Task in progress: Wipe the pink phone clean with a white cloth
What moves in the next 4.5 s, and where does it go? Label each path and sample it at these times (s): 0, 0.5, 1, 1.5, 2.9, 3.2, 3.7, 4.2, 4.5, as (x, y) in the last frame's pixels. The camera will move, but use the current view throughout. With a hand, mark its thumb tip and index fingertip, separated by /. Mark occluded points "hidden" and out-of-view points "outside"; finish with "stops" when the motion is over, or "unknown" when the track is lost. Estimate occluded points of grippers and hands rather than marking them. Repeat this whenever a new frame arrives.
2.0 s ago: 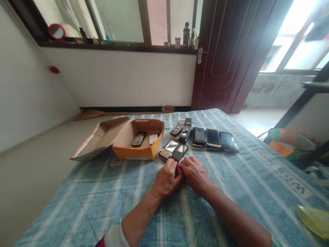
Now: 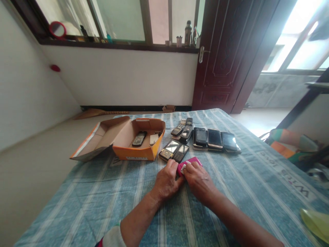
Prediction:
pink phone: (188, 163) (183, 168) (185, 166) (185, 165) (187, 168) (188, 168) (188, 172) stops
small white cloth: (184, 167) (186, 163) (188, 161) (187, 164) (191, 159) (194, 158) (190, 161) stops
left hand: (183, 176)/(180, 173) (184, 174)/(180, 172) (184, 172)/(180, 170) (183, 172)/(180, 171) (184, 175)/(182, 167) (183, 175)/(184, 166) (185, 175)/(186, 169) stops
right hand: (185, 175)/(184, 177) (188, 169)/(186, 170) (190, 167)/(189, 168) (189, 170)/(187, 171) (194, 164)/(190, 163) (196, 162)/(193, 164) (191, 166)/(190, 169) (191, 167)/(191, 172) (190, 168)/(190, 173)

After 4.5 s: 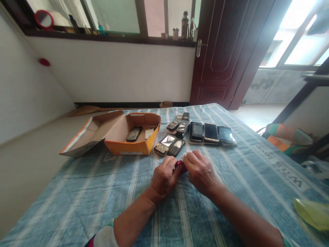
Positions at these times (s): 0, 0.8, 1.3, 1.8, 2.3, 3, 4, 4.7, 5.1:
small white cloth: (184, 156) (190, 152) (194, 150) (185, 155) (180, 159) (195, 151) (187, 155) (189, 154) (185, 157)
right hand: (184, 162)/(184, 167) (191, 157)/(190, 162) (195, 155)/(193, 160) (186, 161)/(186, 166) (181, 166)/(181, 169) (198, 155)/(195, 161) (188, 161)/(187, 167) (191, 159)/(190, 166) (188, 161)/(187, 168)

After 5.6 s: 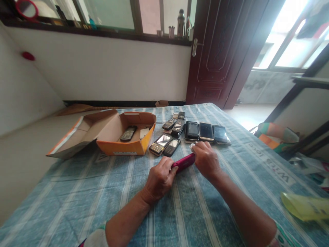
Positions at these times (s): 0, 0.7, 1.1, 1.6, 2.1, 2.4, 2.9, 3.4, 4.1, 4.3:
pink phone: (184, 163) (184, 163) (184, 163) (185, 163) (185, 162) (185, 164) (178, 168) (183, 166) (184, 168) (185, 169)
small white cloth: (193, 147) (192, 151) (197, 149) (196, 153) (195, 153) (194, 151) (183, 162) (190, 155) (190, 157) (193, 159)
left hand: (176, 166)/(176, 166) (175, 165)/(175, 166) (175, 165)/(176, 166) (177, 167)/(176, 168) (176, 167)/(176, 167) (177, 167)/(177, 168) (178, 169)/(178, 171) (177, 169)/(178, 170) (180, 172)/(180, 173) (180, 173)/(181, 173)
right hand: (195, 150)/(192, 155) (197, 155)/(191, 158) (200, 152)/(193, 155) (202, 158)/(194, 158) (200, 158)/(192, 156) (195, 157)/(190, 155) (184, 167)/(183, 172) (192, 158)/(190, 164) (192, 160)/(191, 166) (196, 160)/(194, 167)

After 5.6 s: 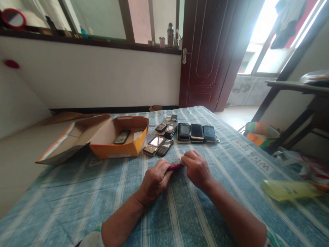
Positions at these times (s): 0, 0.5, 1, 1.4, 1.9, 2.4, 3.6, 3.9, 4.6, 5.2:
small white cloth: (182, 161) (186, 161) (185, 161) (184, 164) (184, 162) (170, 167) (173, 162) stops
left hand: (171, 170)/(173, 169) (169, 170)/(173, 169) (171, 171)/(172, 171) (171, 170)/(171, 171) (170, 171)/(169, 167) (169, 173)/(168, 164) (170, 174)/(169, 165) (171, 174)/(169, 165) (172, 174)/(169, 167) (171, 174)/(168, 167)
right hand: (185, 159)/(182, 166) (193, 162)/(186, 166) (192, 162)/(186, 166) (190, 164)/(186, 169) (189, 163)/(186, 168) (172, 175)/(171, 177) (175, 166)/(175, 168) (179, 166)/(178, 168) (180, 168)/(178, 170) (180, 169)/(178, 172)

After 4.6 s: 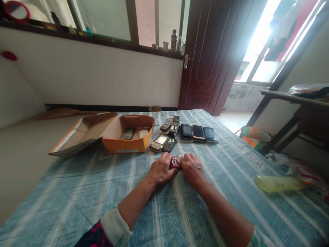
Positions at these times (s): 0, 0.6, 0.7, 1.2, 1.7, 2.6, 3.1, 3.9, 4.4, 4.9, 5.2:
right hand: (183, 163)/(182, 165) (183, 165)/(181, 167) (183, 165)/(181, 167) (180, 166)/(179, 167) (179, 167)/(177, 168) (179, 168)/(177, 169) (183, 165)/(181, 166) (188, 162)/(186, 163) (183, 165)/(182, 167) (187, 163)/(185, 165) (187, 164)/(185, 166)

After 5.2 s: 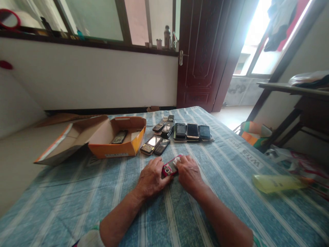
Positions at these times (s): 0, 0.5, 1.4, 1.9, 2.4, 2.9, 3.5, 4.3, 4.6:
small white cloth: (176, 161) (174, 162) (169, 165) (169, 163) (177, 159) (173, 162) (178, 159) (178, 158) (171, 163)
right hand: (179, 167)/(177, 169) (178, 169)/(176, 170) (173, 171)/(172, 173) (173, 168)/(172, 170) (181, 162)/(179, 164) (177, 168)/(176, 170) (182, 163)/(180, 164) (182, 164)/(180, 165) (174, 169)/(173, 170)

